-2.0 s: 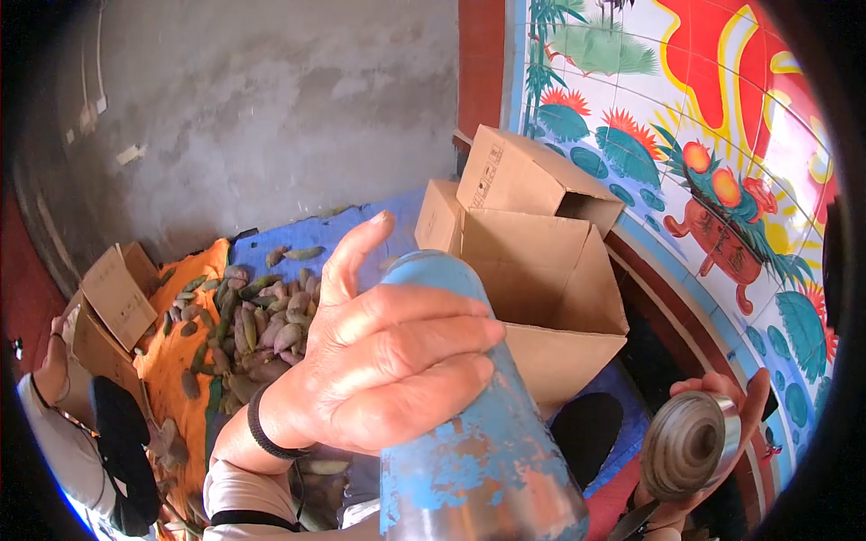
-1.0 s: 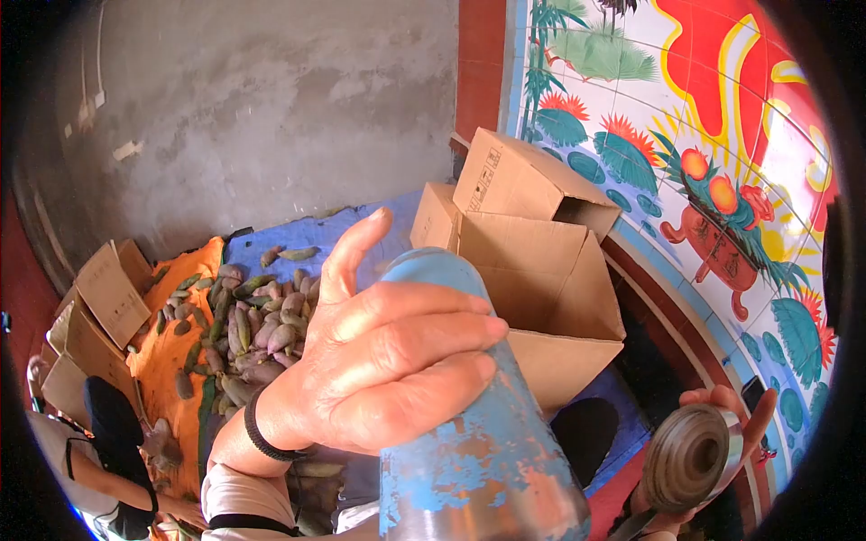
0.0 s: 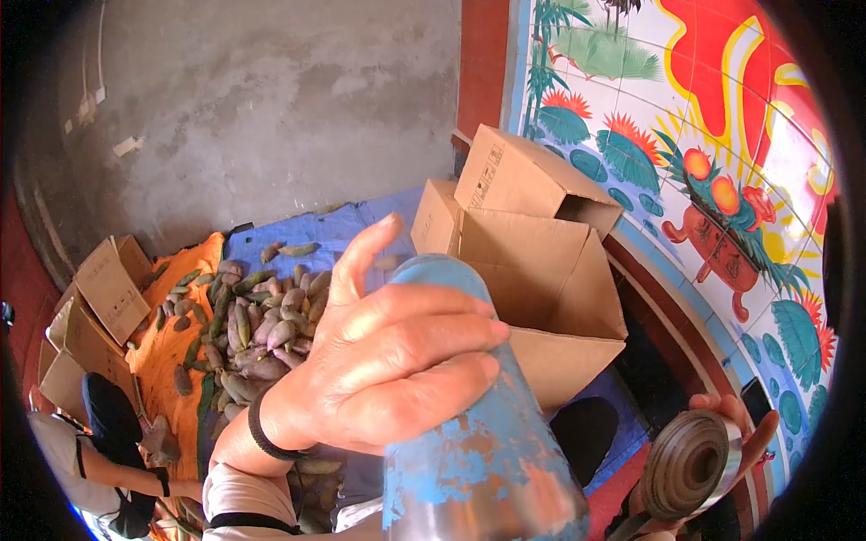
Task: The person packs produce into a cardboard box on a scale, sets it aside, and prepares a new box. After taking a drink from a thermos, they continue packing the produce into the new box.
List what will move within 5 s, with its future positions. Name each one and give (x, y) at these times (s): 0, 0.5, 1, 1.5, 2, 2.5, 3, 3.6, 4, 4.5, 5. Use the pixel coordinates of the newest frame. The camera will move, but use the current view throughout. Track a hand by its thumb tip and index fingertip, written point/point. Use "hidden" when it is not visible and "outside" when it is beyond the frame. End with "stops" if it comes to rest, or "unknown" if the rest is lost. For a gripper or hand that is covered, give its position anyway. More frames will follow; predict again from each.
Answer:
worn blue steel thermos: (471, 427) (465, 422) (466, 420) (455, 424) (461, 436) (474, 448) (488, 446) (494, 434) (475, 430) (463, 432) (476, 425)
steel thermos lid with strap: (690, 464) (657, 430) (635, 410) (629, 410) (649, 428) (669, 450) (681, 457) (694, 467) (693, 477) (687, 481) (595, 423)
left hand: (466, 377)/(474, 371) (474, 410)/(478, 358) (480, 408)/(478, 362) (464, 414)/(465, 365) (469, 426)/(473, 381) (474, 439)/(488, 403) (480, 416)/(502, 403) (492, 386)/(507, 387) (471, 375)/(488, 380) (462, 374)/(468, 378) (479, 451)/(484, 387)
right hand: (654, 514)/(770, 393) (645, 485)/(740, 366) (617, 468)/(715, 344) (610, 465)/(714, 342) (636, 458)/(730, 360) (694, 452)/(756, 376) (664, 488)/(764, 396) (761, 439)/(748, 382) (750, 486)/(752, 416) (744, 455)/(728, 417) (573, 473)/(624, 403)

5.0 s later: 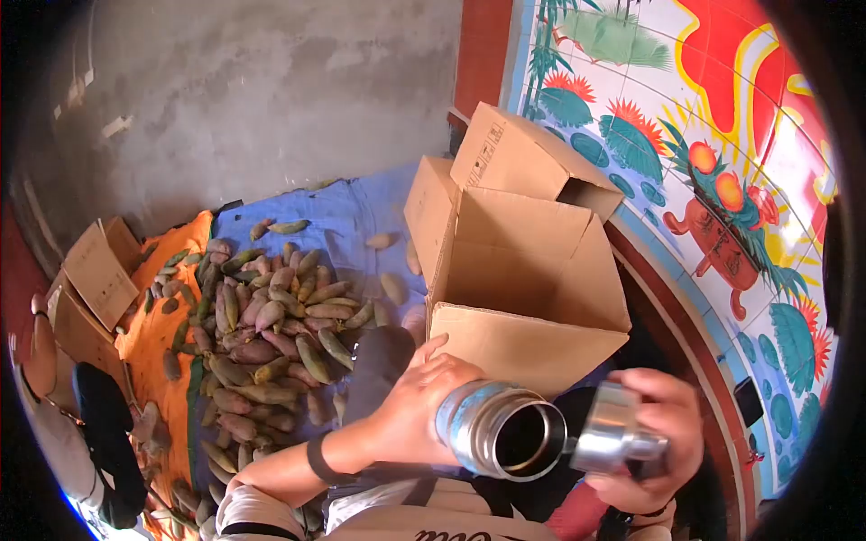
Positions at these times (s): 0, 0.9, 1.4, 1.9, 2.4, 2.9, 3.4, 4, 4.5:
steel thermos lid with strap: (613, 430) (526, 422) (525, 412) (529, 405) (525, 405) (522, 406) (525, 398) (513, 398) (512, 409)
left hand: (481, 450)/(489, 383) (479, 455)/(491, 407) (481, 448)/(487, 408) (481, 449)/(494, 404) (479, 447)/(491, 401) (476, 451)/(490, 406) (478, 444)/(490, 405) (475, 446)/(485, 399) (478, 448)/(490, 404)
right hand: (586, 481)/(646, 411) (520, 457)/(532, 397) (531, 442)/(528, 388) (532, 438)/(533, 385) (520, 436)/(531, 379) (532, 433)/(526, 390) (539, 426)/(528, 377) (514, 436)/(512, 370) (508, 441)/(504, 380)

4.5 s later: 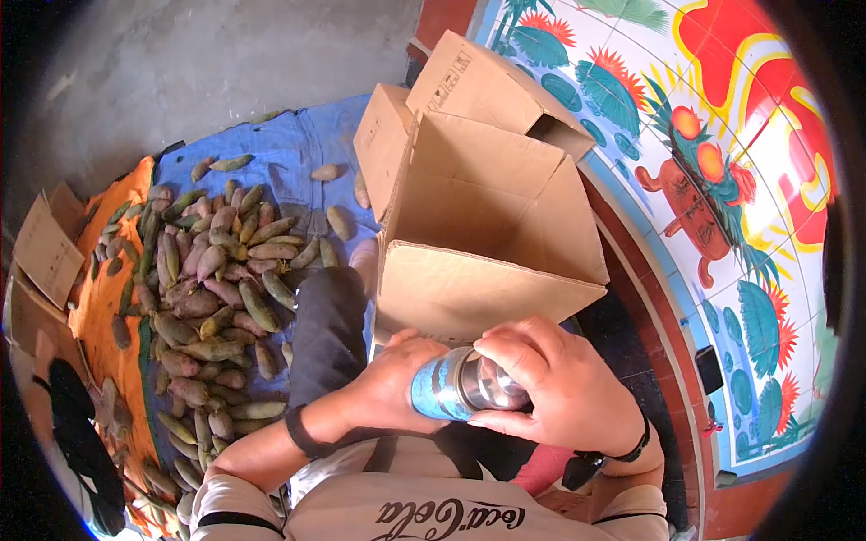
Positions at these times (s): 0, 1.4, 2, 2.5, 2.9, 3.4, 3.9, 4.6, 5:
worn blue steel thermos: (436, 387) (437, 385) (430, 377) (428, 377) (427, 375) (423, 374) (428, 376) (433, 375) (441, 375)
steel thermos lid with strap: (492, 380) (514, 368) (486, 359) (467, 365) (464, 362) (458, 357) (466, 365) (482, 367) (500, 362)
left hand: (446, 416)/(458, 364) (451, 421)/(466, 370) (444, 411)/(456, 362) (441, 413)/(456, 355) (443, 411)/(458, 350) (439, 409)/(453, 347) (442, 410)/(454, 349) (450, 405)/(458, 356) (453, 405)/(464, 351)
right hand: (487, 416)/(484, 346) (517, 408)/(507, 326) (505, 397)/(494, 298) (501, 395)/(473, 325) (501, 394)/(472, 321) (478, 423)/(465, 303) (474, 420)/(466, 314) (483, 406)/(478, 324) (493, 400)/(494, 334)

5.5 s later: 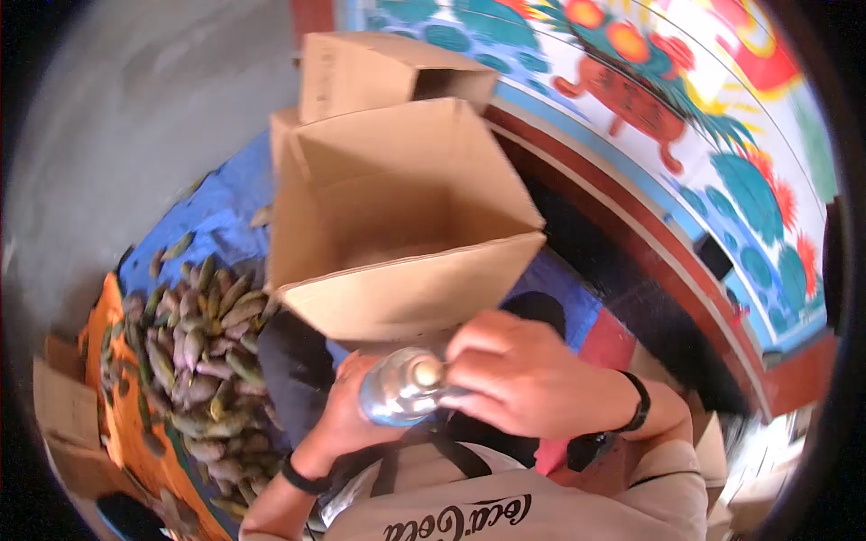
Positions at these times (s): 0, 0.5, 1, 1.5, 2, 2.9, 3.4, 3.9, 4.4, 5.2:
worn blue steel thermos: (388, 396) (633, 312) (627, 319) (617, 329) stops
steel thermos lid with strap: (414, 379) (710, 262) (646, 305) (637, 320) stops
left hand: (412, 427)/(400, 365) (415, 419)/(414, 355) (360, 367)/(359, 344) (316, 334)/(309, 321) (296, 331)/(284, 327) (270, 365)/(276, 354) (234, 412)/(233, 407) (271, 483)/(265, 483) (273, 519)/(258, 517) (242, 491)/(229, 491)
right hand: (459, 402)/(462, 375) (735, 269)/(717, 285) (651, 302)/(649, 309) (639, 319)/(640, 322) (637, 329)/(636, 330) (588, 232)/(582, 228) (540, 244)/(535, 235) (544, 246)/(538, 246) (540, 246)/(541, 235) (530, 251)/(528, 243)

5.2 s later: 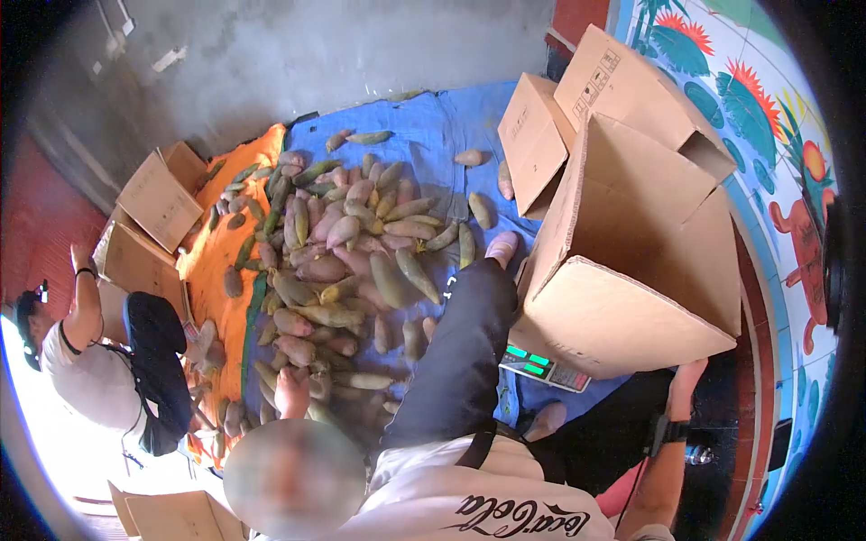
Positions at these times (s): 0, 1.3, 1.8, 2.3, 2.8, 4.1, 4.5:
left hand: (305, 379)/(290, 372) (581, 234)/(561, 185) (591, 283)/(560, 220) (591, 303)/(561, 247) (581, 298)/(548, 244) (544, 308)/(539, 261) (524, 327)/(523, 277)

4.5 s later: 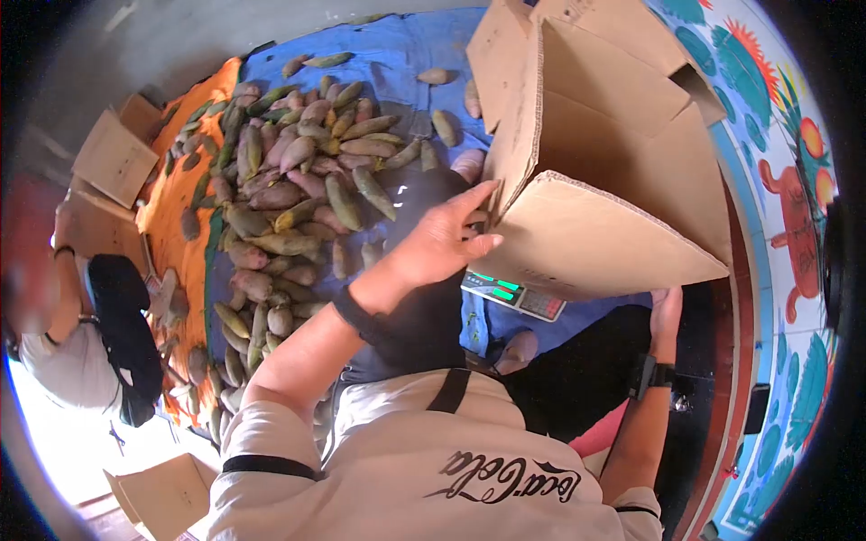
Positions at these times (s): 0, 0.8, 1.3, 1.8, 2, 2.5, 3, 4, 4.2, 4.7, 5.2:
large green cucumber: hidden (298, 370) (298, 370) (298, 370) (298, 370) (328, 306) (350, 292) (352, 224) (380, 124) (727, 131) (655, 174)
left hand: (491, 239)/(489, 183) (279, 350)/(265, 340) (289, 341)/(270, 327) (309, 350)/(299, 341) (316, 339)/(307, 333) (319, 287)/(302, 288) (339, 286)/(324, 287) (340, 252)/(318, 237) (351, 202)/(324, 174) (588, 189)/(586, 115) (602, 192)/(596, 154)
right hand: (674, 273)/(662, 260) (683, 275)/(672, 263) (678, 275)/(668, 278) (677, 270)/(664, 272) (673, 272)/(661, 265) (674, 274)/(658, 267) (670, 276)/(654, 275) (668, 274)/(653, 271) (668, 273)/(652, 270) (670, 273)/(654, 265) (662, 275)/(650, 271)

